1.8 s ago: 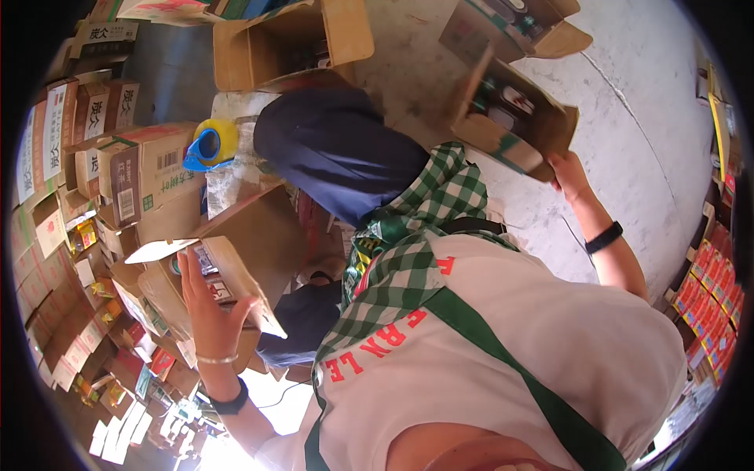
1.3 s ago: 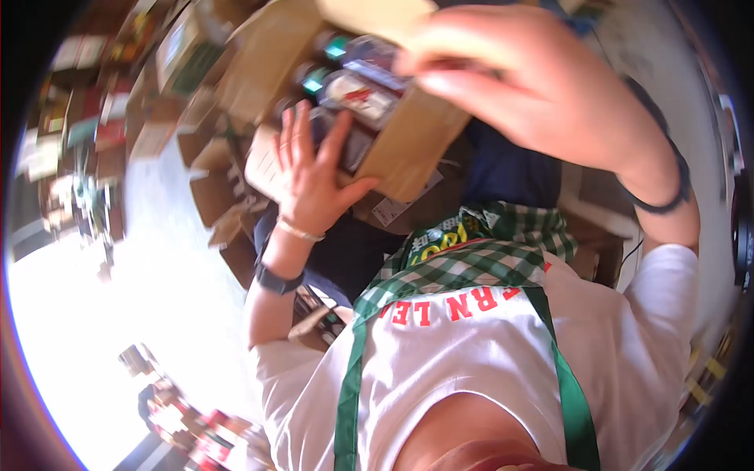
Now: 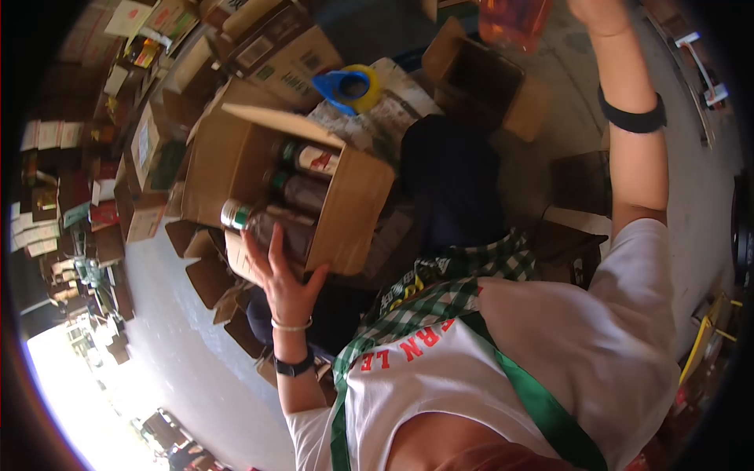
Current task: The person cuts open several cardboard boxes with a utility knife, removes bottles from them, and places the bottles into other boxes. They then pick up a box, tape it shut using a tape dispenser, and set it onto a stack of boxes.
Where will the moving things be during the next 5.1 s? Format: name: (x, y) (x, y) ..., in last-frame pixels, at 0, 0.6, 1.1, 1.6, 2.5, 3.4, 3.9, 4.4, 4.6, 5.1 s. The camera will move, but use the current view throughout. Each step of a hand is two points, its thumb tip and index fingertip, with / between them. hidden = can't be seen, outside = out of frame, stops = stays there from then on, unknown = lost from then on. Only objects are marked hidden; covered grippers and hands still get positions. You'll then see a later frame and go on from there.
pair of white-capped tea bottles: (512, 21) (486, 59) (461, 86) hidden hidden hidden hidden hidden hidden hidden
tea bottle with white cap and label: (273, 226) (272, 224) (260, 227) (262, 229) (263, 233) (480, 33) hidden hidden hidden hidden
left hand: (327, 265)/(275, 227) (331, 271)/(270, 234) (332, 274)/(268, 240) (328, 281)/(259, 257) (324, 267)/(274, 226) (326, 264)/(271, 230) (327, 262)/(272, 238) (317, 265)/(268, 251) (294, 262)/(269, 245) (291, 255)/(279, 229)
right hand: outside (480, 81)/(478, 64) (459, 98)/(463, 89) (444, 111)/(445, 112) (455, 69)/(468, 66) (468, 32)/(463, 24) (470, 129)/(470, 128) (462, 125)/(465, 123) (472, 78)/(477, 77) (406, 123)/(413, 115)

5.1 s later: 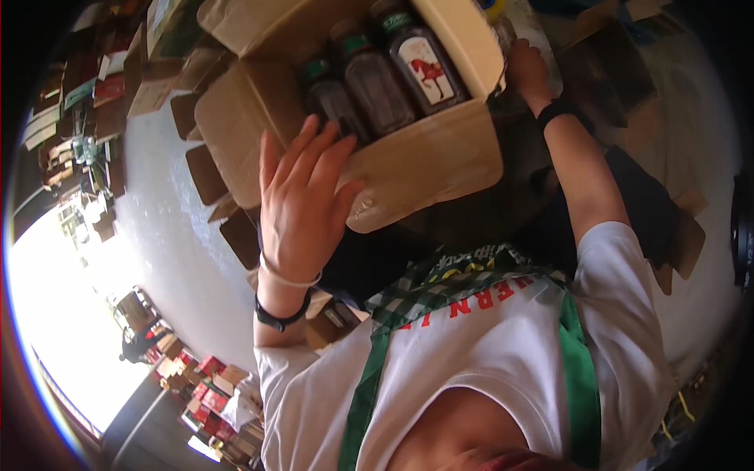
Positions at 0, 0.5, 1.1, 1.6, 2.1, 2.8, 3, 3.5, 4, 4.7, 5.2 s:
open cardboard box of tea bottles with green tape: (359, 100) (342, 93) (342, 88) (346, 89) (347, 94) (374, 97) (364, 89) (365, 76) (348, 78) (327, 81) (353, 89)
dark utility knife: (511, 53) (613, 52) (476, 88) (487, 108) (501, 125) (520, 113) (492, 139) (500, 149) (504, 148) (543, 140) (465, 141)
left hand: (354, 184)/(348, 141) (391, 138)/(365, 138) (387, 144)/(365, 144) (389, 147)/(368, 149) (377, 162)/(352, 154) (479, 156)/(455, 112) (390, 181)/(363, 145) (385, 158)/(361, 153) unknown
right hand: (508, 59)/(518, 55) (607, 73)/(592, 55) (514, 115)/(523, 115) (504, 120)/(509, 120) (515, 128)/(516, 125) (536, 150)/(540, 139) (512, 168)/(525, 171) (514, 166)/(520, 169) (521, 165)/(519, 163) (547, 167)/(548, 164) (487, 178)/(501, 181)

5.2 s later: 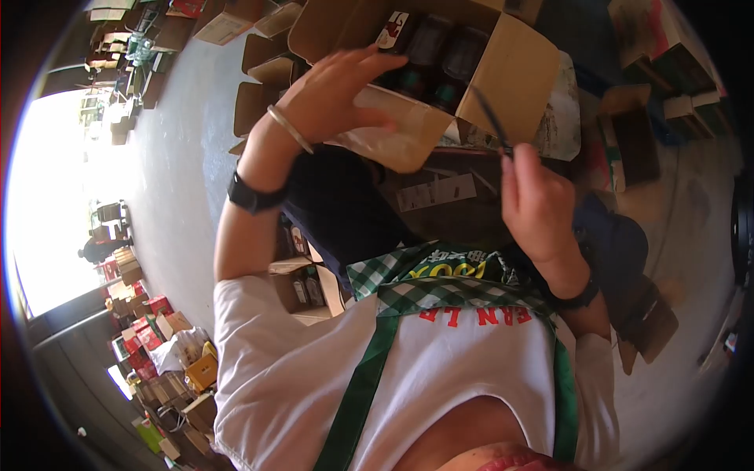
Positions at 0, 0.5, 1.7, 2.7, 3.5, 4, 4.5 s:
open cardboard box of tea bottles with green tape: (424, 71) (426, 67) (395, 35) (123, 219) (371, 57) (400, 41) (399, 48)
dark utility knife: (495, 125) (469, 126) (556, 80) hidden hidden (603, 32) (517, 79)
left hand: (381, 107)/(398, 58) (381, 98)/(368, 87) (502, 89)/(479, 55) (243, 433)/(264, 416) (385, 127)/(387, 93) (457, 97)/(438, 85) (447, 111)/(427, 101)
right hand: (502, 160)/(513, 166) (479, 159)/(488, 160) (552, 118)/(546, 105) (551, 89)/(553, 73) (528, 63)/(509, 56) (594, 48)/(584, 43) (525, 105)/(524, 105)

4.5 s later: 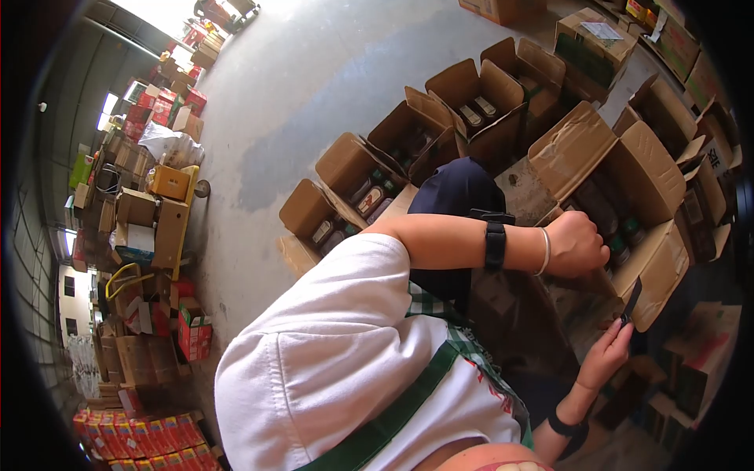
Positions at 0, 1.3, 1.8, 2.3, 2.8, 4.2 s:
open cardboard box of tea bottles with green tape: (613, 212) (603, 243) (607, 241) (594, 248) (607, 239) (187, 309)
dark utility knife: (630, 304) (609, 315) (604, 301) (594, 296) (612, 337) hidden
left hand: (584, 273)/(584, 254) (588, 270)/(588, 252) (586, 269)/(595, 254) (579, 271)/(584, 261) (575, 206)/(578, 162) (108, 299)/(107, 280)
right hand: (618, 321)/(616, 319) (608, 323)/(610, 328) (601, 319)/(604, 320) (589, 313)/(593, 311) (609, 335)/(609, 336) (166, 236)/(174, 250)

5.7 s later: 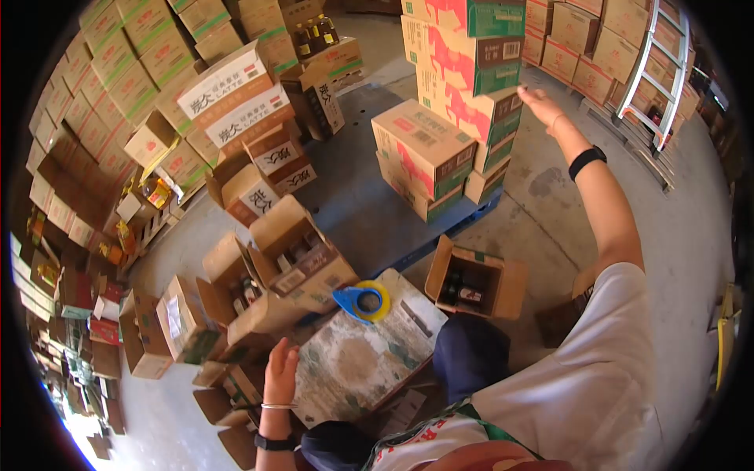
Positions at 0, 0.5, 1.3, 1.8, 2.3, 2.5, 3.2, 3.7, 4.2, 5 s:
dark utility knife: (413, 317) (413, 317) (413, 317) (413, 317) (413, 317) (408, 321) (374, 343) (342, 361) (340, 370) (365, 342)
sealed tea carton with green lettering: (465, 14) outside outside (173, 256) (315, 414) (323, 409) (349, 389) (351, 396) (353, 407) (353, 405)
left hand: (292, 354)/(285, 340) outside/(370, 11) outside unknown
right hand: (510, 99)/(521, 95) outside outside (446, 250)/(406, 255) (366, 403)/(360, 405) (404, 345)/(405, 338) (394, 301)/(396, 301) (348, 373)/(349, 371) (346, 378)/(342, 379) (363, 354)/(361, 355)

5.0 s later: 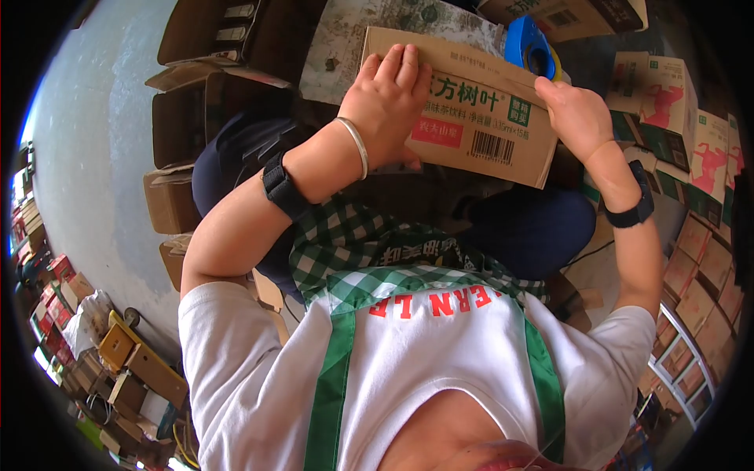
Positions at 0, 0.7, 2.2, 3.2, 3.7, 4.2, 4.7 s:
dark utility knife: (530, 85) (482, 60) (523, 78) (479, 75) (481, 85) (527, 129) (519, 128)
sealed tea carton with green lettering: (462, 108) (459, 107) (479, 120) (477, 120) stops
left hand: (414, 153)/(425, 66) (412, 157)/(425, 70) (420, 182)/(454, 113) unknown
right hand: (551, 95)/(548, 93) (512, 71)/(508, 67) (534, 97)/(537, 101) (487, 89)/(491, 98) (486, 103)/(490, 108) (525, 108)/(514, 121) (514, 102)/(503, 112)

